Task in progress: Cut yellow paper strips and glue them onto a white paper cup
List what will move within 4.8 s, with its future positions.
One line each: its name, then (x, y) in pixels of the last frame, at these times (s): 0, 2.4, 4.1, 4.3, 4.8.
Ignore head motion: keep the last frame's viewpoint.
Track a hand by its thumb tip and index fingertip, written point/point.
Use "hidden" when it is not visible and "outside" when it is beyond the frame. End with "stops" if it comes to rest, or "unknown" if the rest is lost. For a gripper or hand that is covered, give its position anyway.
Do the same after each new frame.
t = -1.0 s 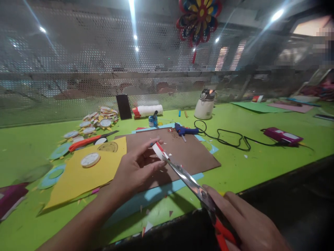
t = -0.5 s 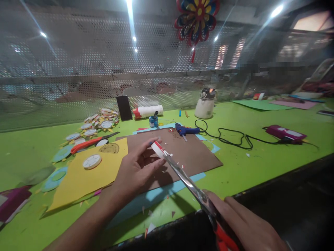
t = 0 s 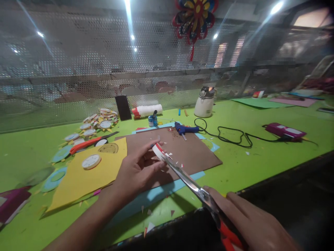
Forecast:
large scissors with red and yellow handles: (208, 199) (216, 201) hidden (217, 183) (192, 156)
cut-down white paper cup with red marking: (160, 152) (163, 156) (161, 156) (161, 154) (144, 142)
left hand: (165, 163)/(164, 145) (169, 167)/(166, 146) (163, 160)/(163, 145) (162, 161)/(162, 145) (151, 148)/(145, 134)

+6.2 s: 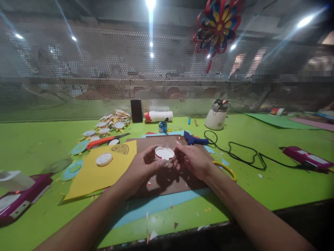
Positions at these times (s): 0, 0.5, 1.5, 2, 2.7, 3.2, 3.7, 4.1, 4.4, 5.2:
large scissors with red and yellow handles: (218, 169) (218, 169) (218, 169) (218, 169) (218, 169) (218, 169) (218, 169) (218, 169) (218, 169) (203, 169)
cut-down white paper cup with red marking: (164, 154) (165, 156) (166, 156) (165, 157) (164, 155) (164, 155) (164, 154) (165, 150) (165, 150) (157, 150)
left hand: (167, 161)/(167, 148) (168, 165)/(167, 146) (159, 152)/(166, 155) (160, 152)/(166, 152) (159, 152)/(164, 153) (159, 152)/(164, 154) (157, 150)/(165, 148) (165, 158)/(164, 143) (165, 159)/(163, 143) (157, 152)/(162, 142)
right hand: (175, 143)/(172, 155) (170, 152)/(168, 159) (173, 151)/(170, 156) (172, 153)/(167, 153) (170, 155)/(165, 151) (170, 156)/(164, 151) (170, 157)/(167, 155) (171, 155)/(169, 157) (171, 156)/(168, 160) (209, 177)/(204, 173)

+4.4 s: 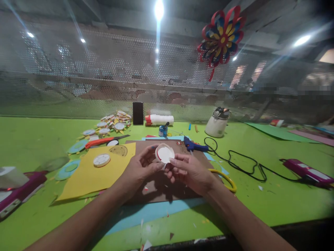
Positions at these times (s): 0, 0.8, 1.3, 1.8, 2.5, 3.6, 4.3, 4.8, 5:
large scissors with red and yellow handles: (217, 176) (202, 177) (203, 178) (217, 197) (207, 200) (208, 199) (207, 200) stops
cut-down white paper cup with red marking: (165, 154) (157, 153) (158, 150) (156, 149) (158, 152) stops
left hand: (164, 164)/(163, 147) (157, 156)/(162, 146) (153, 152)/(160, 142) (152, 149)/(160, 143) (156, 153)/(163, 147) stops
right hand: (170, 161)/(168, 164) (208, 185)/(203, 181) (209, 185)/(198, 174) (221, 210)/(206, 193) (204, 211)/(194, 198) (211, 214)/(192, 191) (208, 216)/(190, 193) (211, 217)/(192, 195) (209, 213)/(192, 197)

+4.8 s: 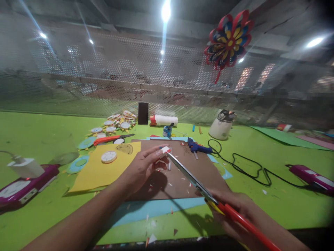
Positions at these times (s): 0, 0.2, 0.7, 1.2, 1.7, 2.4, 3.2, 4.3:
large scissors with red and yellow handles: (213, 201) (214, 201) (218, 206) (217, 206) (220, 209) (207, 214) (209, 216) (224, 218)
cut-down white paper cup with red marking: (165, 151) (165, 152) (166, 154) (166, 155) (166, 159) (165, 154) (168, 157) (166, 154)
left hand: (163, 152)/(172, 150) (163, 153)/(171, 150) (163, 155)/(170, 150) (164, 156)/(170, 150) (165, 163)/(170, 153) (170, 164)/(169, 147) (174, 170)/(171, 151) (171, 164)/(171, 148)
right hand: (215, 216)/(196, 194) (213, 212)/(197, 196) (215, 218)/(197, 201) (218, 218)/(199, 201) (219, 223)/(201, 206) (212, 235)/(200, 201) (215, 240)/(206, 207) (224, 230)/(211, 204)

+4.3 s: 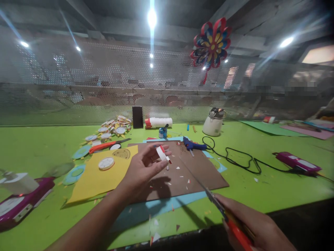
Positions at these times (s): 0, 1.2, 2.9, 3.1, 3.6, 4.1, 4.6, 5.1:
large scissors with red and yellow handles: (219, 206) (211, 176) stops
cut-down white paper cup with red marking: (162, 154) (161, 154) (163, 158) (163, 155) (163, 156) (162, 161) stops
left hand: (168, 162)/(167, 148) (165, 161)/(163, 146) (166, 163)/(164, 148) (163, 158)/(166, 149) (158, 153)/(168, 151) (157, 152)/(169, 154) (157, 153)/(166, 152) (157, 155)/(165, 154)
right hand: (221, 217)/(208, 195) (167, 151)/(165, 156) (172, 155)/(169, 151) (173, 154)/(168, 147) (165, 166)/(163, 149) (162, 170)/(161, 152) (163, 167)/(163, 152) (162, 167)/(161, 154)

